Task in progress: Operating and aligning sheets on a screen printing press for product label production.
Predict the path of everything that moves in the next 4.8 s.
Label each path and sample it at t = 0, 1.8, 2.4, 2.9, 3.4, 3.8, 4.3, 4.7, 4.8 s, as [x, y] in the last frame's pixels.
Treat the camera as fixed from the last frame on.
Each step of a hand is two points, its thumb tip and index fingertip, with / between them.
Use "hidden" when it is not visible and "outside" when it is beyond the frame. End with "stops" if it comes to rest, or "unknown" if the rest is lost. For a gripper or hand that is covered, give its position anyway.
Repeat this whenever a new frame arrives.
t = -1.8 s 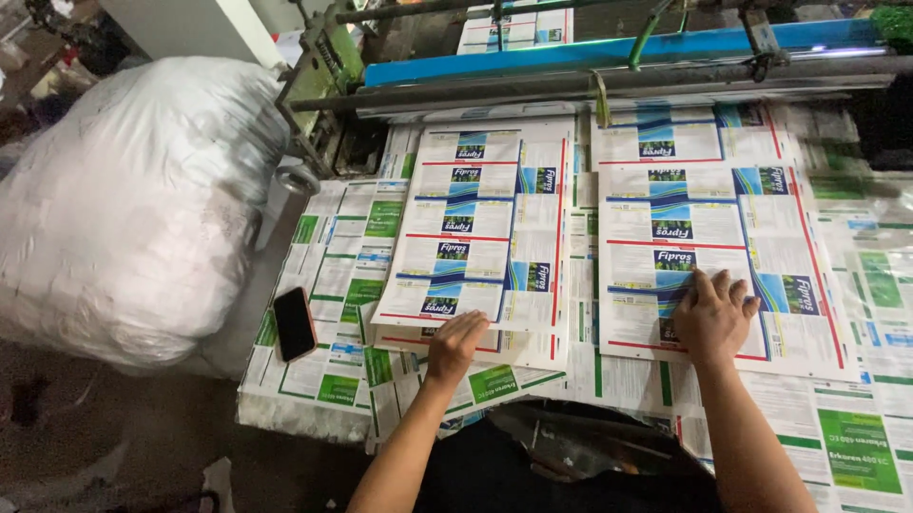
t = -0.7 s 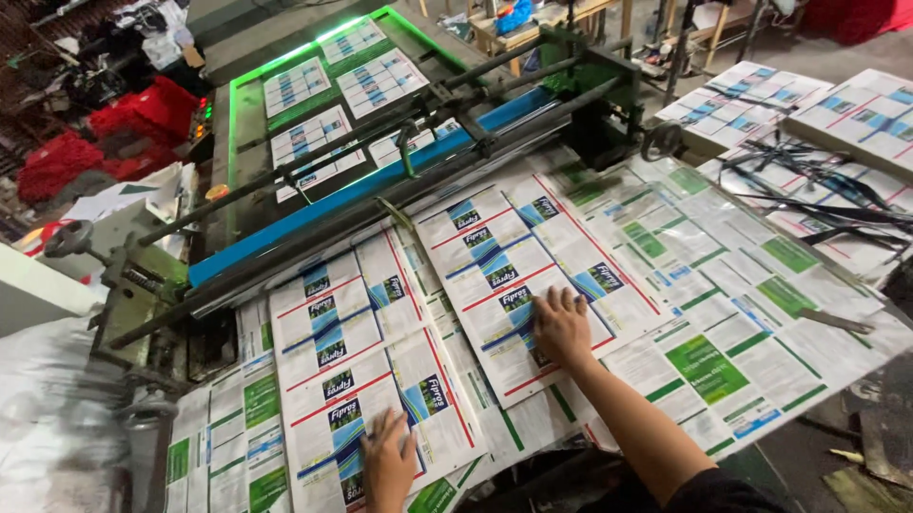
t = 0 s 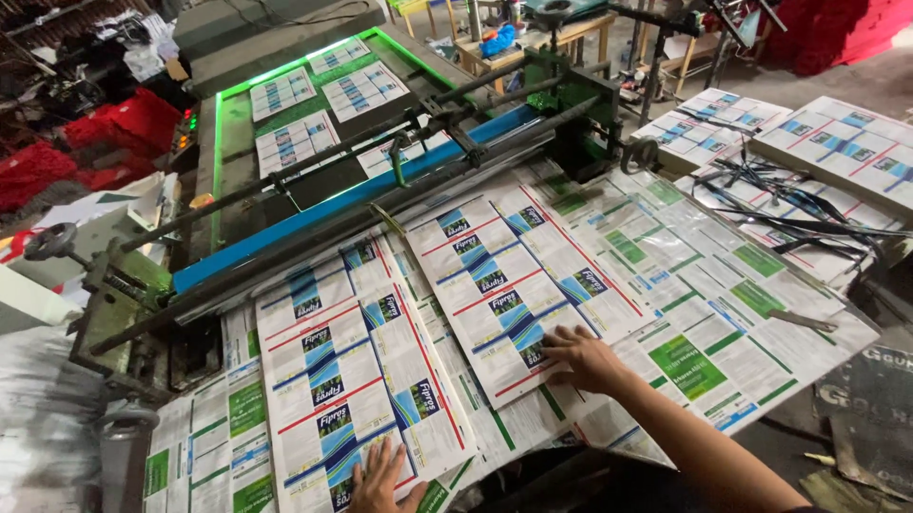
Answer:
printed Fipros label sheet: [516, 281] [511, 227] [382, 86] stops
printed Fipros label sheet: [359, 392] [359, 392] [351, 365] [341, 375] [327, 335] [341, 321] [347, 272] stops
left hand: [421, 486]/[402, 451] [416, 469]/[405, 450] [400, 475]/[401, 462] [420, 473]/[426, 464] [386, 423]/[396, 409] [375, 405]/[387, 385] [410, 450]/[411, 431] [404, 465]/[401, 435] [411, 465]/[400, 430]
right hand: [552, 385]/[538, 351] [533, 316]/[539, 290] [527, 322]/[530, 305] [529, 318]/[532, 300] [528, 318]/[532, 301] [531, 318]/[535, 302] [532, 321]/[531, 302] [547, 356]/[539, 332] [564, 396]/[548, 345]

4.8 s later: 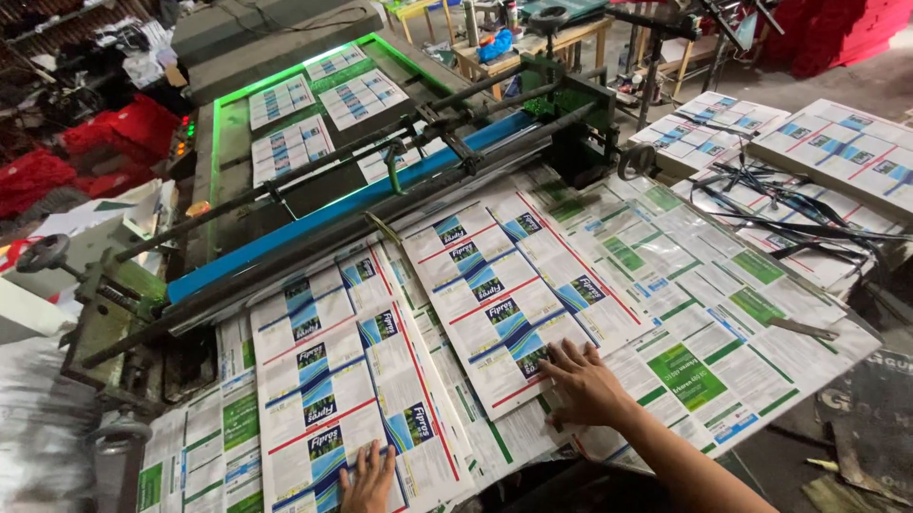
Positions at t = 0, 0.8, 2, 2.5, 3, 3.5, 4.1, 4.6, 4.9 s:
printed Fipros label sheet: [516, 295] [513, 286] [482, 266] [489, 243] [472, 205] stops
printed Fipros label sheet: [357, 406] [357, 406] [357, 406] [357, 406] [357, 406] [356, 399] [302, 394] [300, 377] [323, 352]
left hand: [402, 483]/[391, 446] outside/[396, 465] outside/[409, 497] outside/[415, 494] outside/[419, 497] [395, 490]/[393, 480] [359, 483]/[366, 469] [383, 452]/[391, 443] [370, 441]/[378, 423]
right hand: [556, 412]/[539, 359] [551, 366]/[553, 366] [537, 340]/[518, 332] [531, 341]/[521, 323] stops

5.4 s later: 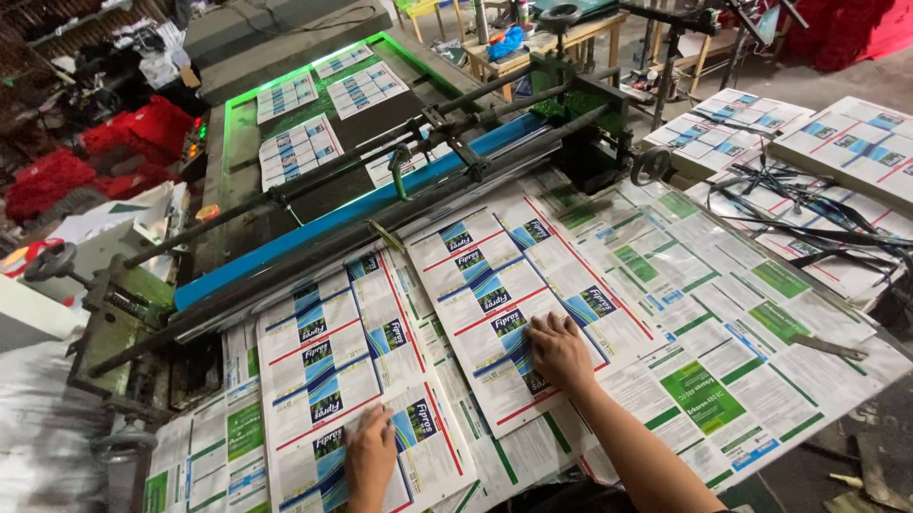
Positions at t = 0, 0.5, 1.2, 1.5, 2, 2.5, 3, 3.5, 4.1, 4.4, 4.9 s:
printed Fipros label sheet: [340, 342] [308, 332] [308, 332] [308, 332] [308, 332] [308, 332] hidden hidden hidden hidden hidden
printed Fipros label sheet: [525, 302] [525, 302] [525, 302] [516, 319] [503, 309] [487, 315] [481, 281] [477, 257] [437, 233] stops
printed Fipros label sheet: [368, 427] [368, 427] [368, 427] [368, 427] [368, 427] [368, 427] [368, 427] [368, 427] [350, 416] [342, 397] [322, 352]
left hand: [391, 426]/[390, 411] [421, 512]/[407, 474] outside/[424, 495] outside/[429, 495] outside/[432, 511] outside/[413, 510] outside/[414, 512] outside outside/[399, 503] [396, 489]/[403, 474] [377, 423]/[384, 410]
right hand: [535, 347]/[525, 325] [531, 346]/[524, 327] [550, 413]/[547, 381] [554, 405]/[548, 386] [559, 374]/[544, 378] [568, 390]/[546, 382] [543, 350]/[525, 345] [545, 342]/[526, 319] [540, 343]/[528, 331] [539, 345]/[529, 326] [537, 340]/[528, 323]

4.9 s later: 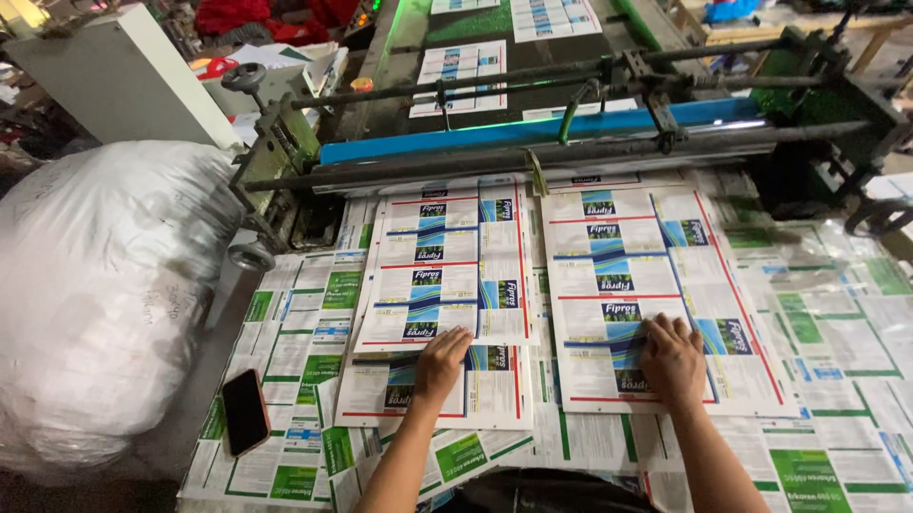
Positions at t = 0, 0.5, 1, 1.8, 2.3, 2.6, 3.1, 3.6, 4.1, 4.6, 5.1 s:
printed Fipros label sheet: [445, 256] [449, 223] [449, 223] [449, 223] [449, 223] hidden hidden hidden hidden hidden hidden
printed Fipros label sheet: [659, 292] [659, 292] [659, 292] [647, 295] [649, 268] [649, 254] [641, 227] [619, 192] [619, 192] [619, 192] hidden
printed Fipros label sheet: [435, 349] [435, 349] [435, 349] [435, 349] [435, 349] [435, 349] [435, 349] [454, 321] [459, 307] [458, 260] [459, 235]
left hand: [459, 341]/[470, 332] [478, 407]/[473, 388] [464, 425]/[455, 397] [456, 414]/[455, 412] [455, 420]/[455, 414] [456, 420]/[455, 413] [448, 423]/[451, 401] [432, 381]/[441, 377] [440, 403]/[449, 396] [436, 355]/[451, 351] [457, 366]/[460, 355]
right hand: [650, 340]/[647, 320] [646, 335]/[645, 317] [638, 421]/[646, 383] [665, 392]/[638, 387] [649, 365]/[630, 346] [647, 345]/[624, 327] [647, 348]/[633, 322] [644, 343]/[633, 323] stops

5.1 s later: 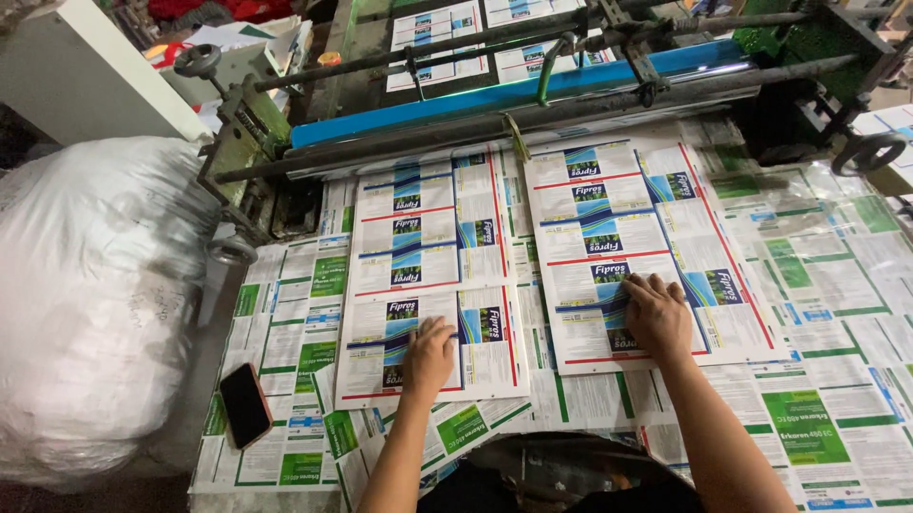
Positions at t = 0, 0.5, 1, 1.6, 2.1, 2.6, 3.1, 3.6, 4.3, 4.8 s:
printed Fipros label sheet: [642, 254] [642, 254] [637, 232] [629, 218] [609, 212] [623, 177] hidden hidden hidden hidden
printed Fipros label sheet: [432, 313] [432, 313] [432, 313] [432, 313] [432, 313] [438, 299] [444, 282] [429, 255] [434, 242] [452, 200]
left hand: [450, 340]/[452, 329] [464, 398]/[449, 358] [453, 382]/[449, 362] [458, 387]/[448, 361] [444, 396]/[437, 368] unknown
right hand: [634, 296]/[626, 280] [629, 379]/[620, 333] [655, 315]/[646, 311] [642, 323]/[616, 303] [616, 305]/[612, 276] [631, 296]/[622, 271] [624, 301]/[616, 278] [632, 295]/[621, 280] [629, 299]/[622, 283] [626, 319]/[626, 313]

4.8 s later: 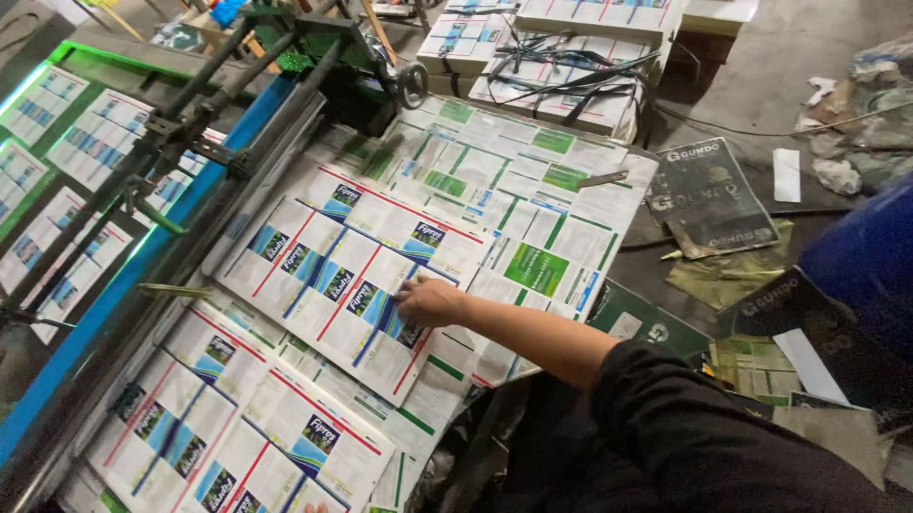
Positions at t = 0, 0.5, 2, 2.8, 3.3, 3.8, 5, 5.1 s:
printed Fipros label sheet: [357, 271] [357, 270] [254, 283] [137, 308] [137, 308] [137, 308] hidden hidden
printed Fipros label sheet: [257, 449] [257, 449] [257, 449] [222, 475] [218, 463] [181, 454] [86, 442] [86, 442]
right hand: [409, 324]/[407, 319] [426, 329]/[425, 327] [396, 302]/[370, 294] [384, 303]/[375, 294] [385, 303]/[376, 295] [382, 306]/[375, 295] [439, 353]/[417, 339] [427, 340]/[419, 338]

